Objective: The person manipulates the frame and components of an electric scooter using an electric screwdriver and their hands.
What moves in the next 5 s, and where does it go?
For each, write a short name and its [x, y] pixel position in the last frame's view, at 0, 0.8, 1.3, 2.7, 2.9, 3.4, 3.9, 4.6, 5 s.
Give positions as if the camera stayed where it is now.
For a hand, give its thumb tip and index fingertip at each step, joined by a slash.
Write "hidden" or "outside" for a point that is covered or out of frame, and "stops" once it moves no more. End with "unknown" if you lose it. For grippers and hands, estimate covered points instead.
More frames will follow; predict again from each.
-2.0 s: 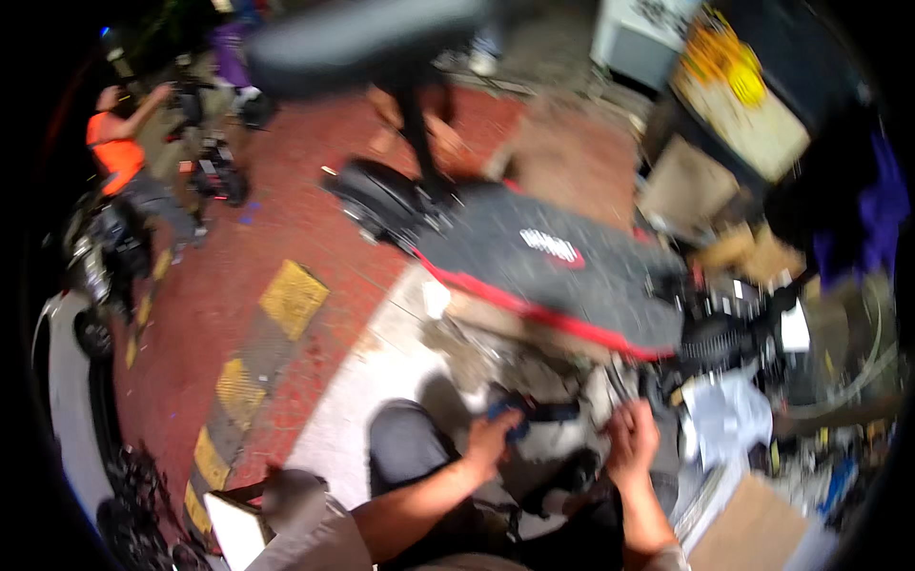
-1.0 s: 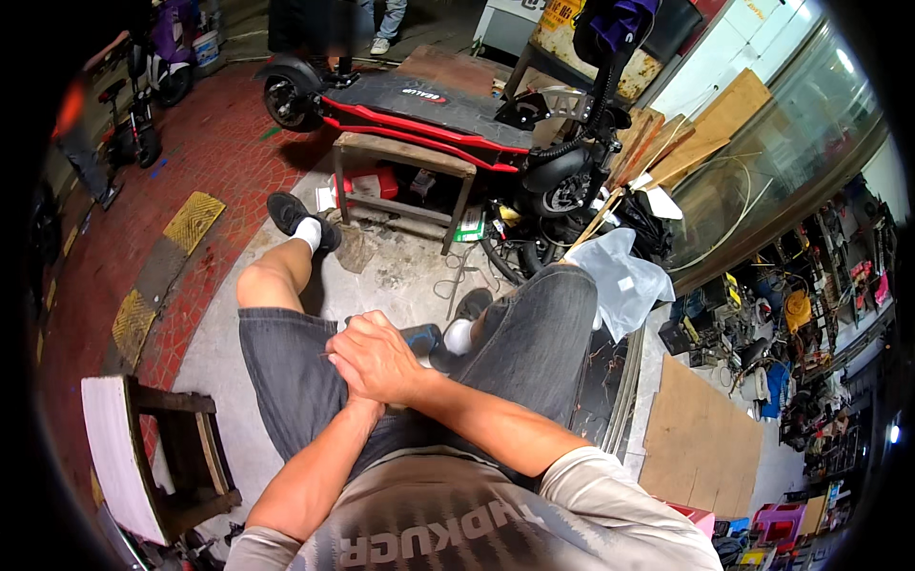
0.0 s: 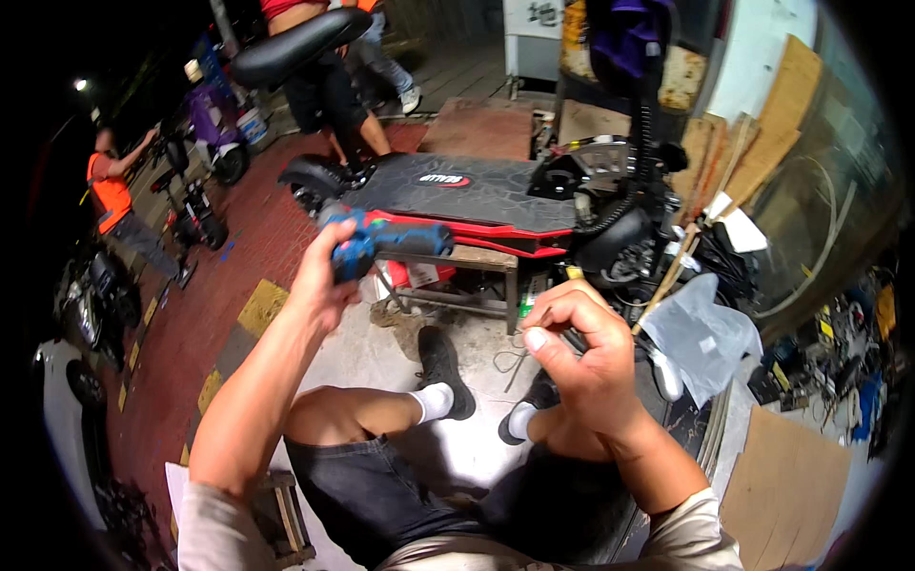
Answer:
blue cordless electric screwdriver: [380, 241] [429, 186] stops
small thin metal hex key: [548, 320] [585, 289] hidden [626, 301] [627, 300] [626, 273] [579, 228] [585, 240] [580, 233]
left hand: [347, 222]/[365, 238] [407, 161]/[392, 189] [470, 150]/[475, 153] [574, 227]/[568, 221] [571, 227]/[565, 222] [564, 223]/[557, 220] [569, 224]/[563, 217] stops
right hand: [530, 339]/[536, 330] [587, 290]/[593, 290] [580, 302]/[580, 296] [631, 304]/[631, 303] [633, 300]/[633, 298] [629, 278]/[622, 269] [585, 228]/[584, 232] [590, 235]/[597, 241] [587, 230]/[593, 232]

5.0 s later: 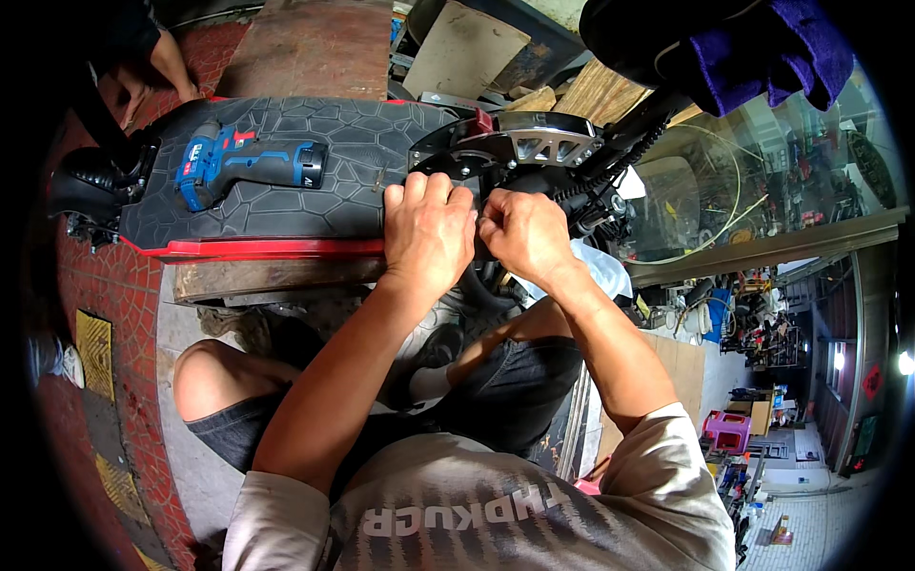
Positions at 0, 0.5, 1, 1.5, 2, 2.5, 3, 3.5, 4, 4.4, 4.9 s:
right hand: [489, 220]/[495, 221] [479, 216]/[483, 230] [478, 213]/[484, 227] [479, 218]/[490, 232] [475, 216]/[482, 234] [501, 220]/[498, 214] [501, 212]/[501, 208] [491, 210]/[497, 211] [490, 211]/[499, 219] [482, 220]/[492, 217] [478, 211]/[474, 221]

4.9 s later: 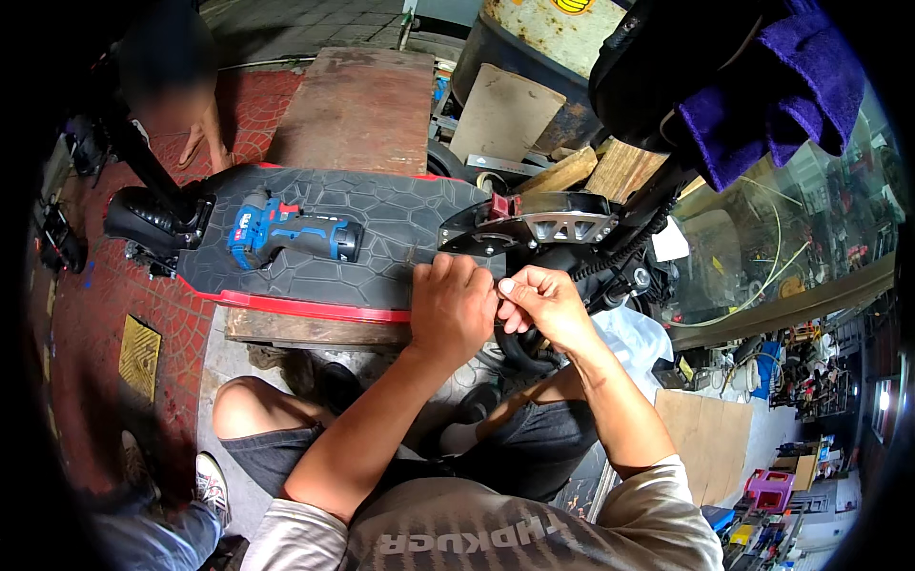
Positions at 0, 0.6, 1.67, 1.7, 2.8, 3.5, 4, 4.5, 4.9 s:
right hand: [503, 286]/[501, 295] [512, 272]/[502, 292] [521, 274]/[505, 282] [520, 268]/[504, 281] [515, 261]/[503, 282] [508, 269]/[507, 284] [511, 267]/[507, 283] [513, 266]/[508, 282] [532, 276]/[515, 285]

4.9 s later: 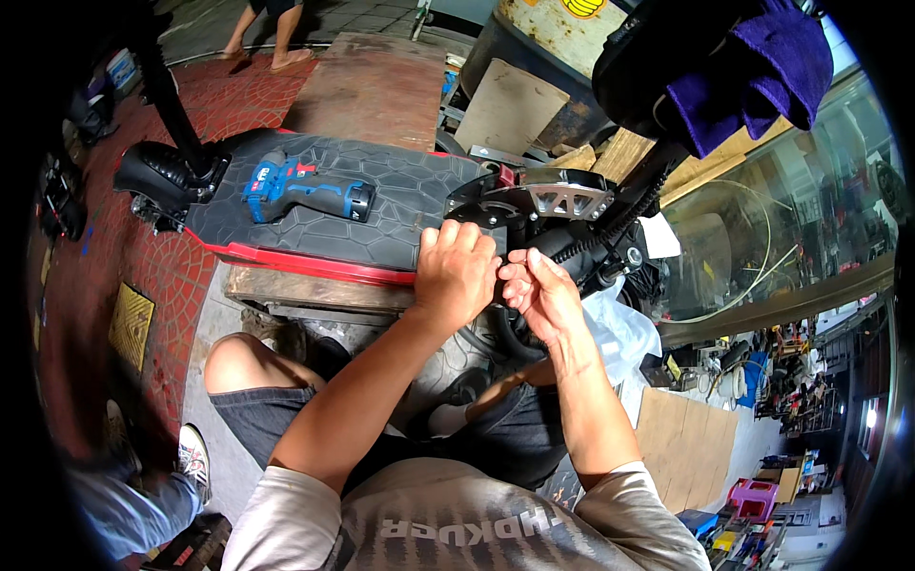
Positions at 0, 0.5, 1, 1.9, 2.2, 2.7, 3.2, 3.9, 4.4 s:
small thin metal hex key: hidden [503, 277] [507, 270] [501, 345] [498, 373] [500, 420] [567, 374] hidden hidden
left hand: [495, 263]/[488, 256] [497, 263]/[488, 256] [500, 261]/[488, 256] [488, 348]/[485, 365] [494, 366]/[485, 379] [493, 422]/[489, 447] [430, 298]/[413, 343] [361, 130]/[351, 131] [443, 116]/[440, 127]
right hand: [531, 250]/[515, 257] [520, 276]/[508, 273] [518, 277]/[514, 269] [501, 357]/[486, 351] [505, 371]/[502, 374] [509, 407]/[508, 411] [579, 370]/[581, 377] [516, 357]/[520, 358] [521, 331]/[518, 330]

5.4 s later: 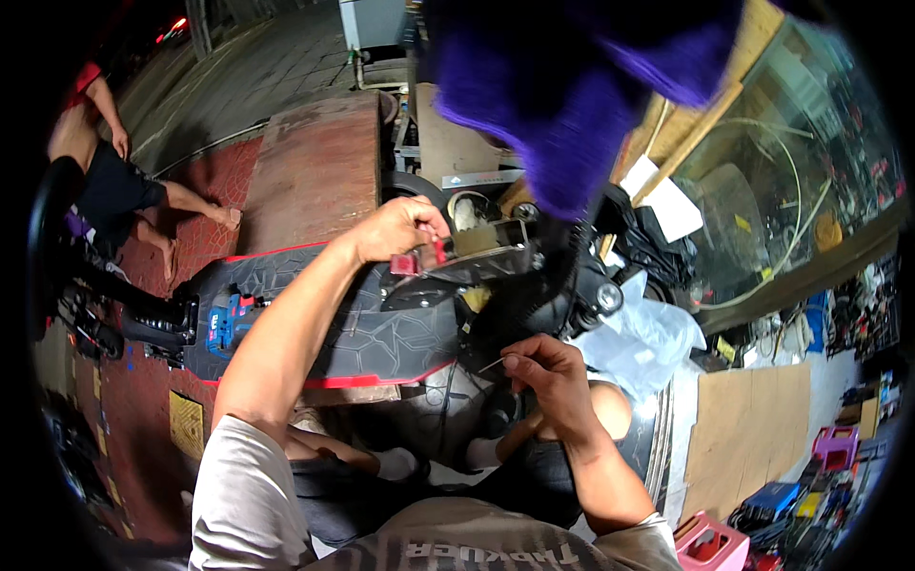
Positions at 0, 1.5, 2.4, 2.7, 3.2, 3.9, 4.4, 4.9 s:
small thin metal hex key: [492, 365] [462, 253] hidden hidden hidden hidden hidden hidden
left hand: [430, 242]/[443, 239] [440, 255]/[442, 248] [451, 246]/[444, 241] [459, 249]/[456, 241] [463, 244]/[455, 239] [468, 243]/[464, 238] stops
right hand: [509, 358]/[505, 357] [476, 240]/[481, 244] [455, 244]/[459, 239] [461, 250]/[466, 241] [477, 232]/[461, 229] [462, 218]/[455, 219] [460, 219]/[454, 217] [475, 235]/[469, 229]

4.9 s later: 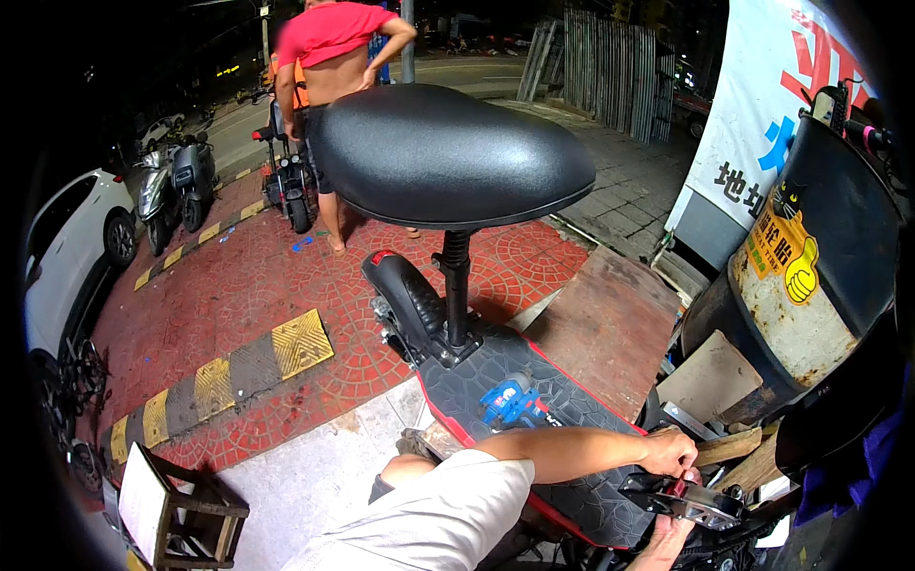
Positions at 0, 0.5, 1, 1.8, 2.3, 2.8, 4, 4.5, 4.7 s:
left hand: [678, 476]/[679, 467] [676, 479]/[678, 470] [676, 470]/[677, 463] [677, 475]/[679, 464] [678, 476]/[679, 468] [672, 474]/[675, 467] [657, 457]/[659, 456] [677, 472]/[671, 467] [668, 469]/[664, 462]
right hand: [692, 479]/[690, 471] [704, 461]/[690, 451] [698, 466]/[684, 453] [702, 459]/[687, 447] [704, 470]/[695, 460] [691, 460]/[685, 448] [671, 455]/[666, 451] [678, 463]/[672, 462] [687, 465]/[677, 458]

